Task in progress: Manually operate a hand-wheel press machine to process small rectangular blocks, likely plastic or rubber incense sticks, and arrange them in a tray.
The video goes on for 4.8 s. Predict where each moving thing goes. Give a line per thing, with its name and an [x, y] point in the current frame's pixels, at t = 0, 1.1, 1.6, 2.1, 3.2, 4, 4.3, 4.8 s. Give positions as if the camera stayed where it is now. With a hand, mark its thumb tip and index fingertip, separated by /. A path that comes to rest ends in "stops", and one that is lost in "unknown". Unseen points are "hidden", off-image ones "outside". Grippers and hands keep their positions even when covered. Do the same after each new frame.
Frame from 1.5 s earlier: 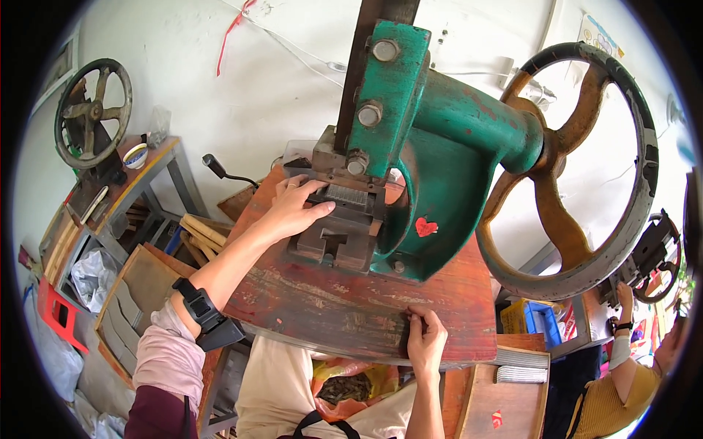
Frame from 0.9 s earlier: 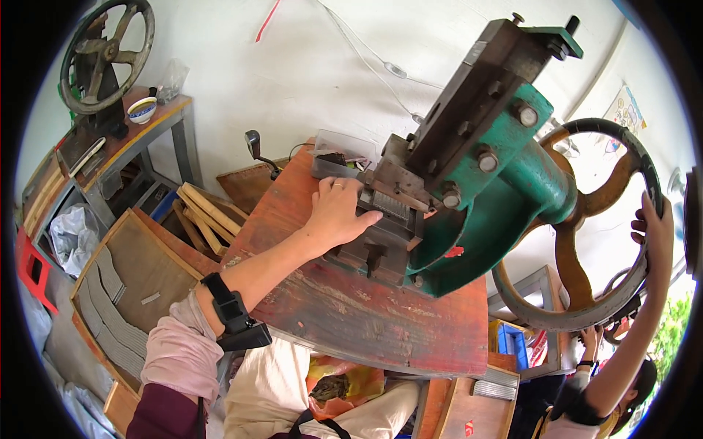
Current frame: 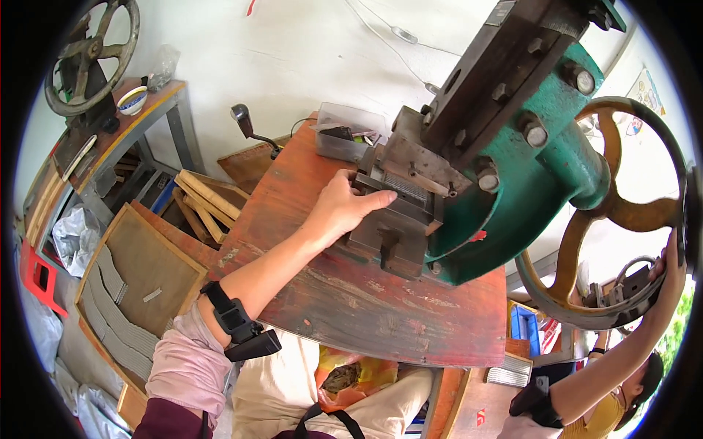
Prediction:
flat metal bar: [393, 199] [320, 289] stops
bunch of gray ribbed sticks: [404, 187] [404, 187] [418, 207] [361, 277] [112, 310] [111, 306] hidden hidden
left hand: [392, 196]/[367, 184] [313, 293]/[307, 271] [414, 229]/[420, 190] [358, 253]/[369, 260] [134, 305]/[120, 294] [126, 300]/[117, 286] [136, 308]/[125, 294] [137, 303]/[126, 288]

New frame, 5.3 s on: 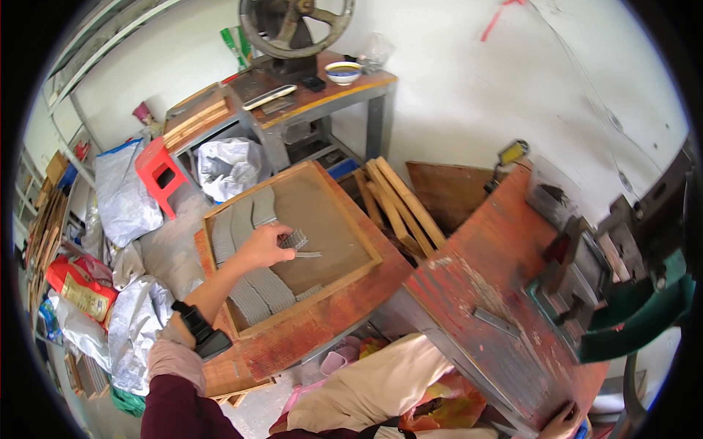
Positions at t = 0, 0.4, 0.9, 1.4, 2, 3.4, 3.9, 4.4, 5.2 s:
flat metal bar: [497, 323] [497, 323] [497, 323] [497, 323] [497, 323] [495, 327] [576, 265] stops
bunch of gray ribbed sticks: [291, 239] [521, 379] [561, 405] [560, 403] [554, 400] [583, 259] [596, 262] stops
left hand: [292, 254]/[289, 236] [492, 387]/[518, 359] [538, 407]/[563, 389] [535, 410]/[558, 391] [530, 404]/[560, 379] [483, 326]/[494, 312] [573, 258]/[569, 237] [573, 263]/[570, 232] [574, 265]/[566, 225]
right hand: [576, 398]/[581, 400] [540, 410]/[575, 386] [552, 412]/[575, 393] [575, 406]/[578, 388] [538, 411]/[564, 390] [585, 272]/[609, 263] [589, 311]/[611, 292] unknown

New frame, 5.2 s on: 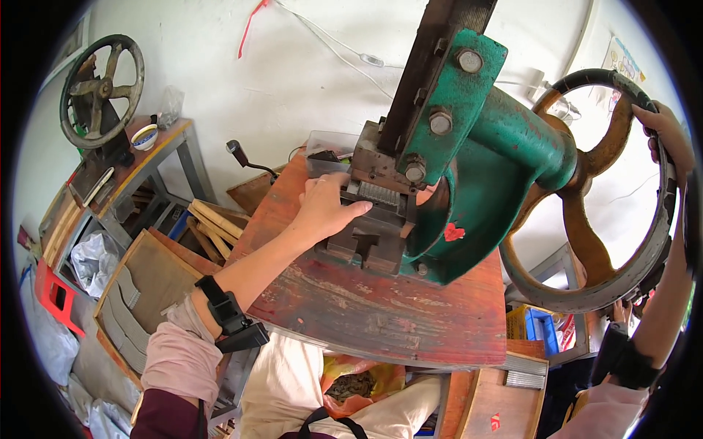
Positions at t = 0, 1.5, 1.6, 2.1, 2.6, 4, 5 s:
large yellow-spoked hand wheel: [588, 187] hidden [589, 194] [587, 187] [588, 183] [592, 210] [592, 210]
flat metal bar: [373, 206] [359, 206] [372, 203] [363, 206] [313, 293] stops
bunch of gray ribbed sticks: [379, 194] [379, 194] [379, 194] [379, 194] [379, 194] [341, 377] [116, 305]
left hand: [366, 209]/[345, 178] [363, 203]/[357, 197] [369, 205]/[361, 202] [355, 199]/[324, 171] [293, 298]/[293, 278] [333, 353]/[356, 369] [127, 293]/[122, 289]

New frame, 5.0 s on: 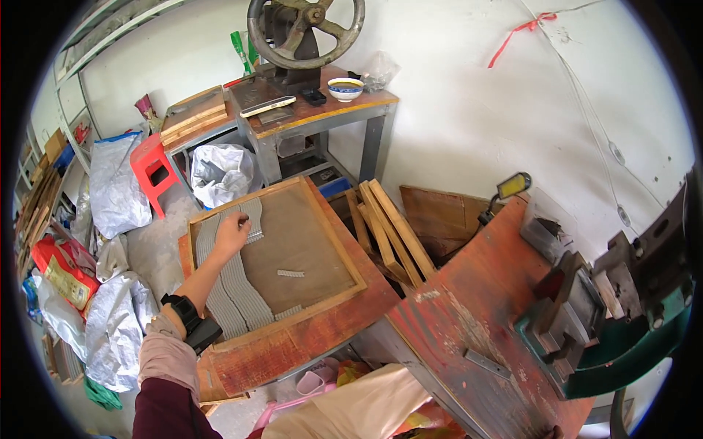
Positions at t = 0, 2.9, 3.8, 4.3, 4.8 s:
bunch of gray ribbed sticks: [253, 225] [521, 438] outside stops
left hand: [252, 224]/[249, 217] outside/[530, 426] outside/[544, 427] outside/[550, 425] [520, 438]/[556, 415]
right hand: [555, 431]/[559, 430] outside outside/[566, 428] outside/[558, 428] outside/[554, 428]

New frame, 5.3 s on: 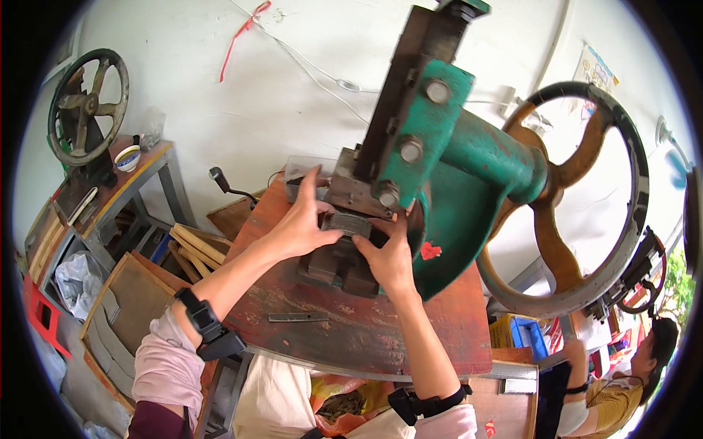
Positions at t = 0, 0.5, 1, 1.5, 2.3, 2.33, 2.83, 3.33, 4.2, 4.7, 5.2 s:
flat metal bar: [298, 317] [298, 317] [337, 240] [352, 227] [348, 228] [349, 228] [348, 227] [354, 227] [349, 230] [362, 227] [347, 227]
left hand: [339, 232]/[320, 167] [298, 297]/[293, 287] [325, 250]/[324, 236] [338, 228]/[328, 203] [333, 226]/[323, 203] [333, 225]/[323, 203] [331, 227]/[325, 207] [339, 228]/[330, 205] [345, 226]/[327, 215] [346, 223]/[334, 210] [346, 225]/[334, 214]
right hand: [358, 239]/[402, 206] [371, 230]/[400, 206] [373, 230]/[400, 204] [431, 329]/[440, 311] [437, 335]/[437, 328] [437, 334]/[437, 328] [438, 336]/[438, 329] [534, 327]/[545, 319] [550, 284]/[560, 284] unknown

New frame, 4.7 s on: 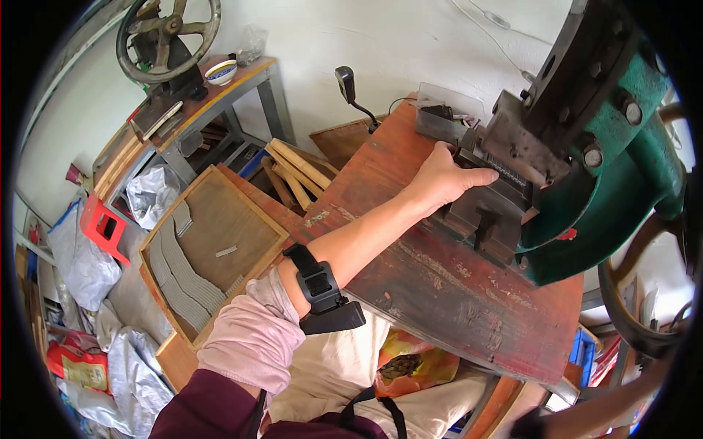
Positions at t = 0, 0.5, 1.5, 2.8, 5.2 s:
large yellow-spoked hand wheel: hidden hidden [674, 227] [669, 315] hidden
flat metal bar: [500, 182] [483, 177] [440, 250] [407, 271] [407, 271]
bunch of gray ribbed sticks: [506, 170] [506, 170] [506, 170] [417, 228] [165, 232]
left hand: [482, 172]/[466, 153] [483, 175]/[466, 158] [411, 249]/[411, 231] [418, 188]/[434, 209] [180, 237]/[177, 222]

